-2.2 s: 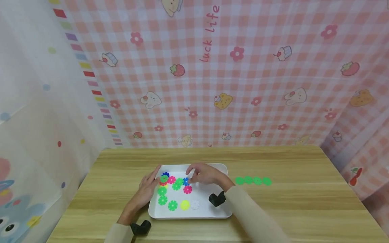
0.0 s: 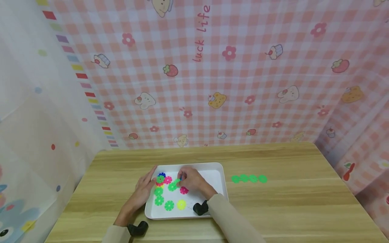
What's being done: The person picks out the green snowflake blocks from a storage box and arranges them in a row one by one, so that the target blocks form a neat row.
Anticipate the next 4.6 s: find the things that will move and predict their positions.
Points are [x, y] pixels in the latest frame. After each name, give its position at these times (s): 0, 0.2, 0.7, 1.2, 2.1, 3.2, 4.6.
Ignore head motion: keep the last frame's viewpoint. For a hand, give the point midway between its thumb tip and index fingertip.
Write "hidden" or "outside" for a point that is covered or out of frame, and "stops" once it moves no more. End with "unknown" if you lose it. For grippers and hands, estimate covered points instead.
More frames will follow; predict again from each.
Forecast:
green snowflake block: [177, 182] [177, 181] [178, 182] [182, 176] [210, 165] [266, 171] [270, 178]
right hand: [177, 179] [178, 179] [179, 179] [183, 172] [208, 161] [262, 166] [267, 173]

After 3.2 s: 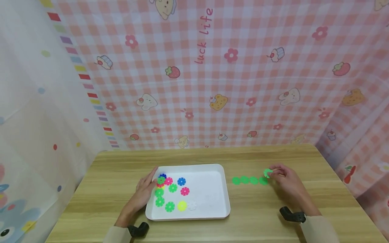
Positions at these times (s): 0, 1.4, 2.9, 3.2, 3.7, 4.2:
green snowflake block: [267, 173] [271, 180] stops
right hand: [263, 168] [268, 175] [201, 169] [186, 180] [172, 196] [170, 199]

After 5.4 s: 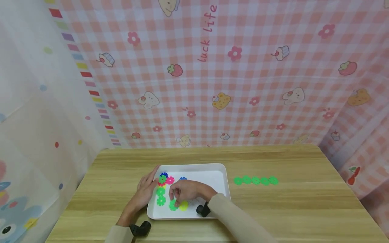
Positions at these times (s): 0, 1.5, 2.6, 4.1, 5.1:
green snowflake block: [173, 205] [191, 186] [239, 169] [283, 180] [282, 180]
right hand: [173, 199] [190, 181] [238, 166] [279, 175] [279, 175]

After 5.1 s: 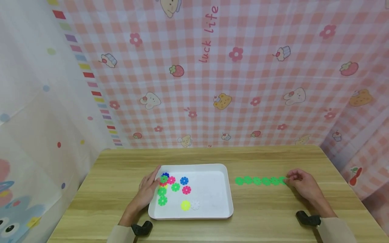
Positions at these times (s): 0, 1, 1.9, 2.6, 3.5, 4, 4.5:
right hand: [280, 175] [259, 161] [208, 168] [182, 179] [174, 183] stops

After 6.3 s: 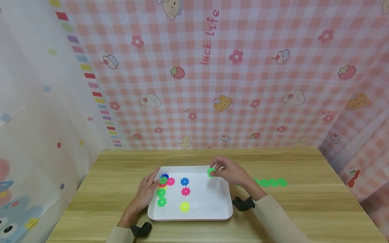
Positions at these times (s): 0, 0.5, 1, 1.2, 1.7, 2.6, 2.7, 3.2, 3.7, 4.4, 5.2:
green snowflake block: [211, 172] [237, 170] [264, 169] [274, 171] [291, 177] [291, 180] stops
right hand: [208, 170] [233, 166] [258, 165] [268, 166] [284, 171] [284, 176] [284, 176] [285, 176] [281, 169] [244, 156] [190, 170]

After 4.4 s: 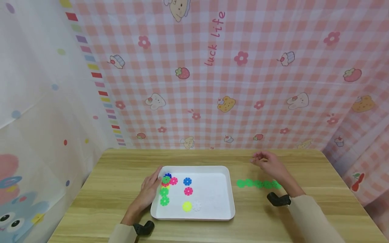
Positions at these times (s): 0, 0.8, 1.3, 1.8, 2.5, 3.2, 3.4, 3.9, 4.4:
green snowflake block: [166, 180] [166, 180] [166, 180] [166, 180] [167, 180] [167, 183] [168, 183] [169, 185] [176, 181]
right hand: [247, 157] [193, 170] [175, 177] [167, 176] [169, 177] [169, 179] [169, 180] [169, 181] [175, 178]

